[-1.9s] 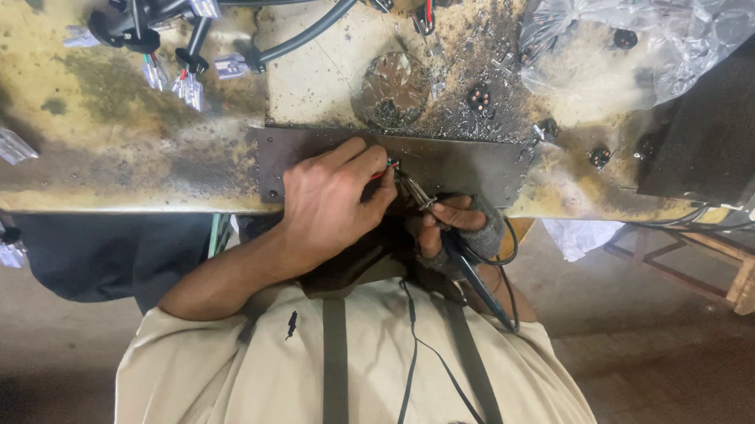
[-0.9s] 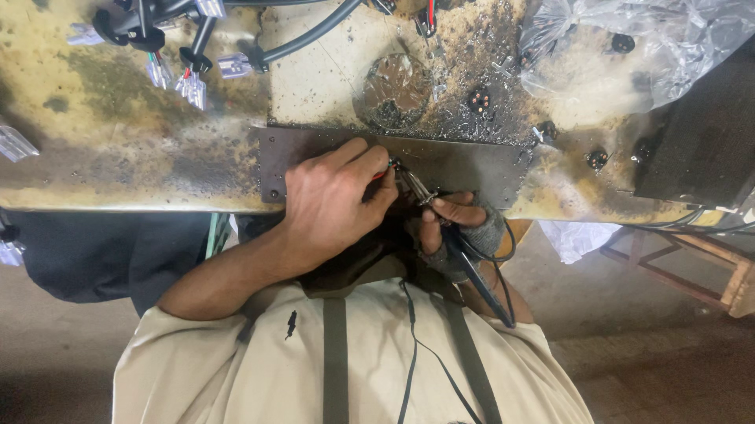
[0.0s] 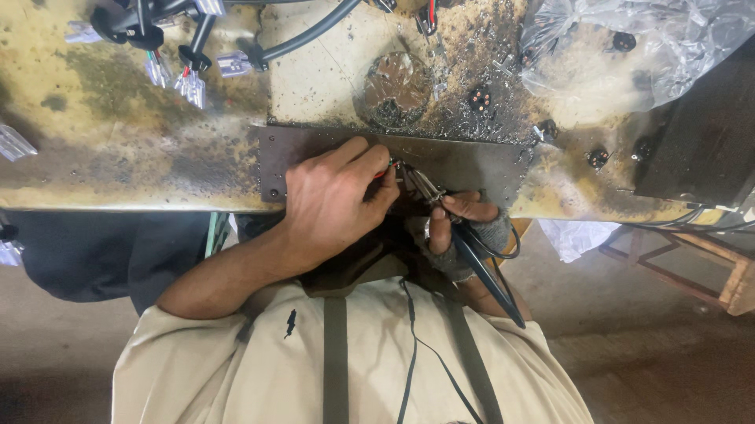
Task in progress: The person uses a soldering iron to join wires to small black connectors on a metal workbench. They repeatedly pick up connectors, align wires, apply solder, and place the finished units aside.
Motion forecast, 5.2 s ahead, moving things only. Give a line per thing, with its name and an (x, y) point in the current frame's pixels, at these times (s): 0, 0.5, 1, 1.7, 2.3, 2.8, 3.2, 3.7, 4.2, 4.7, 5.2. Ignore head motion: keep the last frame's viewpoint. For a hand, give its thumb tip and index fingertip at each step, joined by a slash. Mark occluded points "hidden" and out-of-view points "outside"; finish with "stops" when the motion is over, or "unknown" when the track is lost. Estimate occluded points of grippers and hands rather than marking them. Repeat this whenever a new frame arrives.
blue-handled soldering iron: (462, 241) (462, 242) (463, 242) (502, 234) (618, 113) (592, 90) (625, 46) (579, 79) (521, 196) (497, 198) (448, 223)
clear plastic bag of connectors: (631, 49) (631, 49) (631, 49) (631, 49) (631, 49) (652, 8) outside (657, 1) (660, 33) stops
black cable with red and green wires: (380, 174) (379, 175) (380, 174) (380, 175) (379, 173) (379, 173) (377, 172) (379, 173) (379, 174) (381, 173) (364, 178)
handful of small black connectors: hidden hidden hidden hidden hidden hidden hidden (587, 30) (572, 84) stops
right hand: (440, 209)/(456, 200) (438, 210)/(453, 201) (440, 210)/(457, 204) (493, 178)/(499, 153) (623, 77)/(678, 54) (581, 54)/(643, 38) outside (572, 38)/(618, 19) (481, 146)/(537, 147) (450, 168)/(484, 153) (446, 193)/(438, 168)

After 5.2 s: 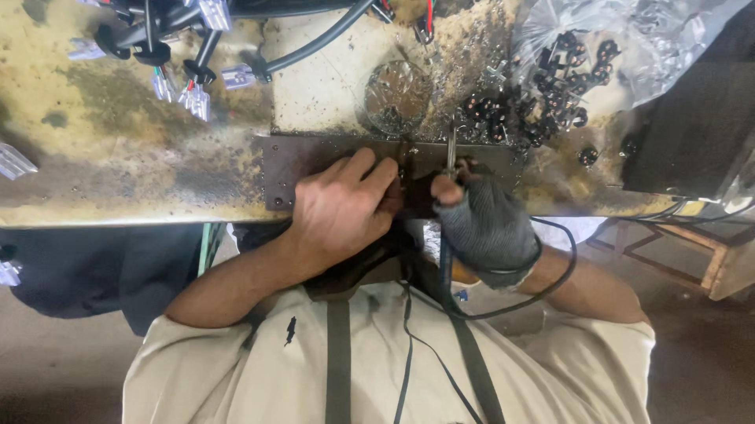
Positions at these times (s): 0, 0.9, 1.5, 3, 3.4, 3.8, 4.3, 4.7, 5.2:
blue-handled soldering iron: (447, 224) (441, 206) (452, 205) (463, 203) (469, 213) (474, 212) (433, 215) (449, 234) (439, 260)
black cable with red and green wires: (364, 183) (328, 196) hidden hidden hidden hidden hidden hidden hidden
black cable with red and green wires: hidden hidden hidden (393, 189) (392, 191) (379, 193) (358, 121) (369, 197) (381, 196)
small black connector: hidden (407, 165) (405, 159) (405, 159) (405, 159) (405, 159) (393, 182) (399, 187) (399, 187)
left hand: (391, 190)/(386, 178) (349, 201)/(338, 166) outside (389, 198)/(388, 186) (387, 204)/(390, 186) (396, 194)/(389, 186) (367, 130)/(352, 130) (386, 191)/(376, 190) (390, 194)/(379, 198)
right hand: (444, 195)/(436, 171) (404, 168)/(450, 166) (420, 178)/(471, 144) (408, 183)/(442, 177) (408, 192)/(418, 190) (416, 186)/(454, 181) (423, 180)/(415, 189) (420, 219)/(451, 196) (431, 234)/(444, 235)

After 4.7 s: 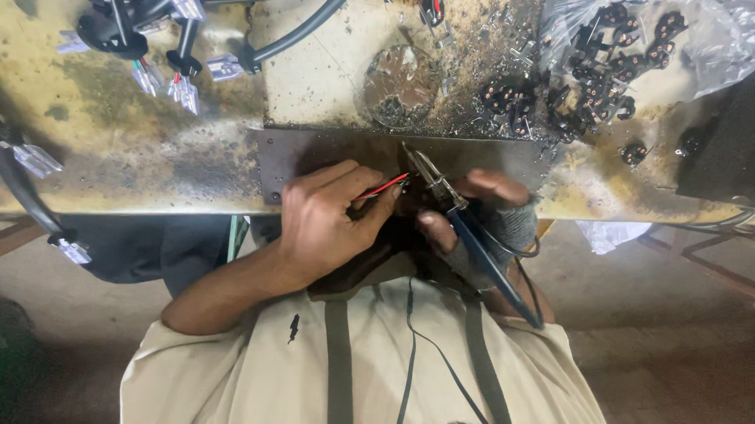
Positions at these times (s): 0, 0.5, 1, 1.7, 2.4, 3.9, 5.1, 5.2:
blue-handled soldering iron: (465, 233) (454, 258) (470, 261) (488, 258) (485, 254) (468, 218) (476, 216) (474, 216)
black cable with red and green wires: (375, 192) (388, 191) (392, 190) (395, 189) (396, 187) (400, 180) (382, 157) (376, 143)
small black connector: (413, 183) (413, 183) (413, 183) (413, 183) (413, 183) hidden (391, 165) (384, 153)
left hand: (393, 186)/(383, 185) (398, 189)/(386, 194) (400, 187)/(385, 192) (404, 188)/(387, 190) (404, 187)/(385, 190) (402, 196)/(386, 183) (380, 150)/(368, 158) (372, 131)/(360, 137)
right hand: (435, 215)/(470, 192) (447, 230)/(461, 233) (453, 223)/(468, 231) (465, 228)/(484, 225) (464, 225)/(482, 223) (422, 181)/(437, 178) (424, 175)/(465, 169) (422, 175)/(469, 170)

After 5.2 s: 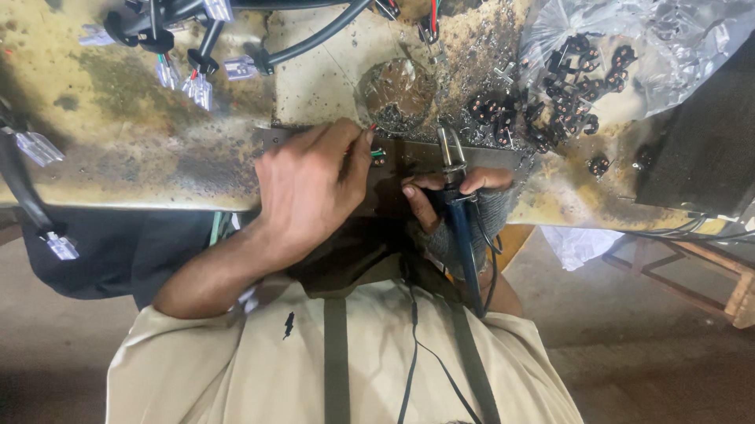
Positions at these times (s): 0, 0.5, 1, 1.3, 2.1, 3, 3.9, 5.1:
blue-handled soldering iron: (460, 221) (459, 222) (437, 222) (433, 227) (430, 225) (447, 259) (460, 253) (467, 257)
black cable with red and green wires: (372, 148) (365, 170) (391, 179) (379, 198) (379, 190) stops
small black connector: (380, 158) (391, 187) (396, 183) (391, 183) stops
left hand: (368, 138)/(357, 143) (380, 155)/(370, 155) (384, 184)/(378, 184) (384, 201)/(384, 199) (373, 190)/(367, 185) (387, 188)/(371, 189) stops
right hand: (411, 184)/(455, 178) (410, 195)/(434, 188) (395, 198)/(432, 193) (415, 191)/(412, 197) (423, 188)/(398, 202) (427, 217)/(432, 225) (437, 226)/(450, 215) (445, 224)/(456, 219)

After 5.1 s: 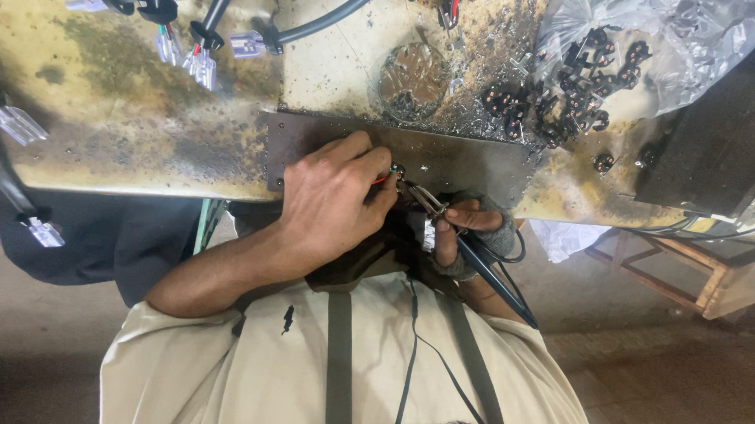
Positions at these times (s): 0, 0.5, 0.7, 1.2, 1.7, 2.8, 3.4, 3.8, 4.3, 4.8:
blue-handled soldering iron: (467, 250) (463, 247) (463, 249) (447, 253) (452, 254) (503, 224) (525, 208) (521, 200) (529, 181) (516, 179)
left hand: (389, 179)/(376, 177) (389, 177)/(378, 175) (389, 177)/(378, 175) (390, 176)/(378, 173) (389, 176)/(381, 171) (391, 172)/(381, 169) (396, 170)/(389, 163) (399, 168)/(390, 161) stops
right hand: (445, 216)/(458, 211) (447, 218)/(470, 214) (439, 219)/(456, 212) (431, 228)/(445, 223) (435, 221)/(446, 215) (481, 203)/(502, 180) (511, 144)/(558, 144) (502, 141)/(538, 146) (506, 114)/(560, 110) (489, 130)/(516, 128)

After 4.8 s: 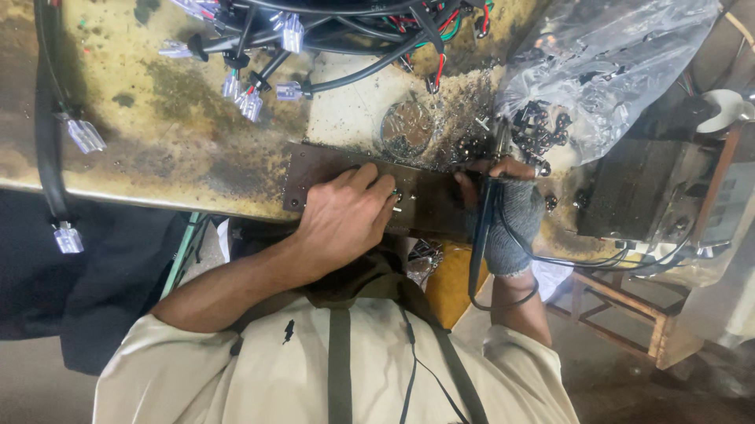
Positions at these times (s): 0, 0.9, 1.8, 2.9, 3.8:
blue-handled soldering iron: (485, 214) (467, 222) (444, 235) (444, 231) (471, 235)
black cable with red and green wires: (50, 65) (50, 65) (50, 65) outside (398, 227)
small black connector: hidden hidden (424, 196) (399, 189) (399, 189)
left hand: (392, 201)/(383, 195) (394, 202)/(385, 193) (393, 204)/(384, 192) (56, 30)/(2, 7) (389, 249)/(370, 246)
right hand: (460, 177)/(482, 173) (464, 204)/(463, 191) (407, 202)/(449, 193) (413, 190)/(450, 186) (427, 207)/(433, 198)

